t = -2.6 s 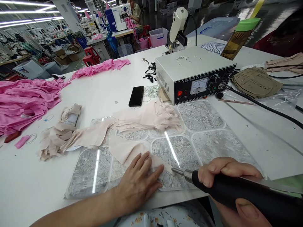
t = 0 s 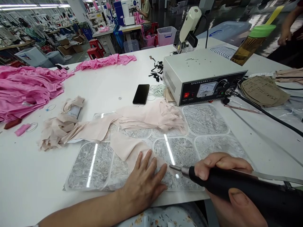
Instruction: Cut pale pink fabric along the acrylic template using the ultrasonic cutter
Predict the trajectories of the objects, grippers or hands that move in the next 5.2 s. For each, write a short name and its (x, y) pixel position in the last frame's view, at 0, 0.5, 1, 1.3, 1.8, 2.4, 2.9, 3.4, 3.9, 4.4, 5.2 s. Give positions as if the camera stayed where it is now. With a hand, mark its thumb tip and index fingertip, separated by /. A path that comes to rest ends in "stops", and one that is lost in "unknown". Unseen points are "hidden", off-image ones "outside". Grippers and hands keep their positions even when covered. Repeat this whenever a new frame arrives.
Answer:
black handheld ultrasonic cutter: (246, 185) (246, 183) (238, 178) (232, 174) (228, 173) (216, 166) (215, 164) (206, 160) (200, 157) (201, 157) (198, 157)
left hand: (163, 184)/(167, 166) (163, 184)/(168, 167) (165, 184)/(169, 167) (166, 185)/(169, 167) (166, 186)/(169, 168) (167, 187)/(169, 168) (167, 187)/(168, 167) (168, 188)/(168, 167) stops
right hand: (233, 184)/(223, 169) (238, 183)/(227, 168) (226, 176)/(217, 163) (220, 172)/(211, 159) (211, 169)/(207, 163) (201, 163)/(198, 156) (199, 161)/(196, 155) (190, 156)/(188, 151) (187, 156)/(186, 151) (184, 155)/(185, 151) (180, 150)/(181, 148)

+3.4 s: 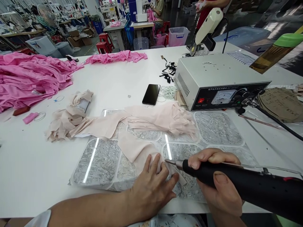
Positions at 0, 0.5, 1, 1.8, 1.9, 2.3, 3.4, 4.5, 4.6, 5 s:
black handheld ultrasonic cutter: (237, 177) (229, 172) (229, 172) (224, 171) (235, 174) (273, 204) (280, 203) outside outside outside
single pale pink fabric piece: (141, 151) (141, 152) (142, 151) (141, 151) (141, 151) (145, 162) (149, 170) (165, 178) (166, 179) (159, 187)
left hand: (176, 195)/(178, 174) (177, 196)/(177, 174) (176, 196)/(177, 174) (177, 195)/(178, 174) (175, 195)/(177, 174) (148, 161)/(159, 157) (145, 155)/(137, 165) (164, 178)/(165, 162) (165, 178)/(167, 164) (177, 167)/(179, 168)
right hand: (215, 169)/(213, 163) (211, 168)/(209, 163) (207, 167)/(207, 162) (201, 160)/(202, 158) (214, 165)/(212, 158) (262, 202)/(245, 184) (266, 197)/(261, 182) outside/(284, 205) outside/(285, 207) outside/(298, 216)

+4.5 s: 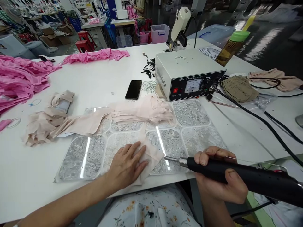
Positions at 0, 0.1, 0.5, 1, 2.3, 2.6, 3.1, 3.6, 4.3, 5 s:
black handheld ultrasonic cutter: (240, 174) (243, 175) (248, 179) (247, 177) (237, 175) (238, 174) (239, 174) (237, 172) (236, 172) (235, 169)
single pale pink fabric piece: (146, 161) (147, 161) (142, 169) (141, 168) (140, 169) (140, 167) (141, 167) (140, 168) stops
left hand: (145, 160)/(146, 148) (146, 160)/(148, 149) (157, 150)/(159, 151) (156, 149)/(156, 152) (158, 156)/(164, 157) (158, 155)/(164, 156) (158, 155)/(163, 155) (159, 155)/(162, 156) (159, 157)/(160, 157) (159, 156)/(159, 157)
right hand: (227, 170)/(221, 157) (228, 170)/(221, 158) (233, 174)/(228, 162) (231, 171)/(226, 159) (228, 173)/(218, 158) (231, 173)/(220, 158) (230, 172)/(221, 157) (230, 173)/(221, 158) (229, 173)/(219, 157) (229, 170)/(223, 155)

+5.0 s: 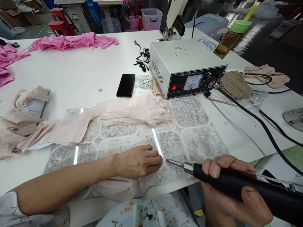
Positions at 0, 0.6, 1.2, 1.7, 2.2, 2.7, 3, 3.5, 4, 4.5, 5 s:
black handheld ultrasonic cutter: (252, 187) (249, 185) (251, 187) (250, 187) (256, 191) (266, 199) (266, 200) (263, 199) (256, 195) (255, 193) (248, 190)
single pale pink fabric piece: (137, 183) (137, 184) (137, 184) (137, 184) (136, 185) (145, 181) (146, 183) (144, 178) (144, 173) (146, 174) (146, 171)
left hand: (159, 166)/(159, 165) (159, 166)/(159, 165) (159, 167)/(159, 166) (159, 166)/(159, 166) (159, 167)/(163, 165) (154, 170)/(161, 165) (152, 169)/(161, 164) (149, 171)/(162, 163) (151, 173)/(161, 165) (154, 176)/(163, 170) (152, 175)/(161, 168)
right hand: (245, 187)/(236, 169) (240, 184)/(231, 171) (241, 186)/(232, 173) (239, 186)/(231, 174) (242, 187)/(234, 174) (247, 191)/(238, 180) (245, 190)/(237, 181) (249, 195)/(239, 181) (244, 192)/(239, 181) (243, 192)/(237, 181) (242, 189)/(235, 179)

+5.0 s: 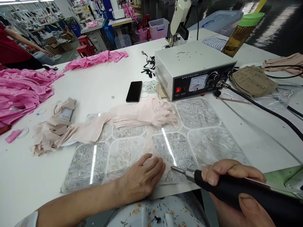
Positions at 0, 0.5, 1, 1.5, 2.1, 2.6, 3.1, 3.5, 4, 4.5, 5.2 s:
black handheld ultrasonic cutter: (251, 190) (248, 190) (242, 187) (285, 183) (248, 177) (245, 174) (247, 178) (244, 177) (235, 175) (233, 176) (228, 172)
single pale pink fabric piece: (151, 169) (151, 169) (150, 169) (151, 154) (152, 167) (151, 167) stops
right hand: (244, 188)/(237, 178) (245, 190)/(236, 179) (243, 188)/(233, 176) (252, 173)/(238, 156) (237, 177)/(227, 163) (239, 178)/(226, 161) (238, 180)/(228, 167) (238, 180)/(227, 166) (226, 175)/(218, 162) (222, 173)/(215, 164) (216, 173)/(210, 161)

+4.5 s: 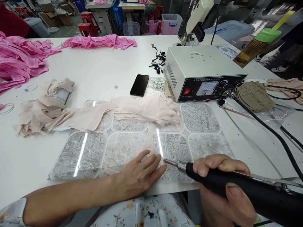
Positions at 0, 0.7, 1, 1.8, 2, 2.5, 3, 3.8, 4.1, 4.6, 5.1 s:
black handheld ultrasonic cutter: (243, 184) (239, 181) (238, 180) (249, 192) (242, 192) (236, 197) (235, 197) (233, 194) (233, 195) (233, 196) (226, 189)
left hand: (156, 172)/(165, 166) (156, 171)/(165, 165) (156, 170)/(165, 165) (146, 175)/(155, 171) (143, 176)/(151, 171) (145, 173)/(155, 167) (145, 168)/(155, 163) stops
right hand: (230, 180)/(224, 171) (225, 179)/(220, 167) (224, 178)/(219, 166) (235, 189)/(227, 175) (225, 187)/(219, 175) (222, 192)/(215, 180) (221, 193)/(216, 182) (222, 190)/(217, 180) (223, 190)/(216, 180) (224, 193)/(218, 183) (216, 188)/(211, 176)

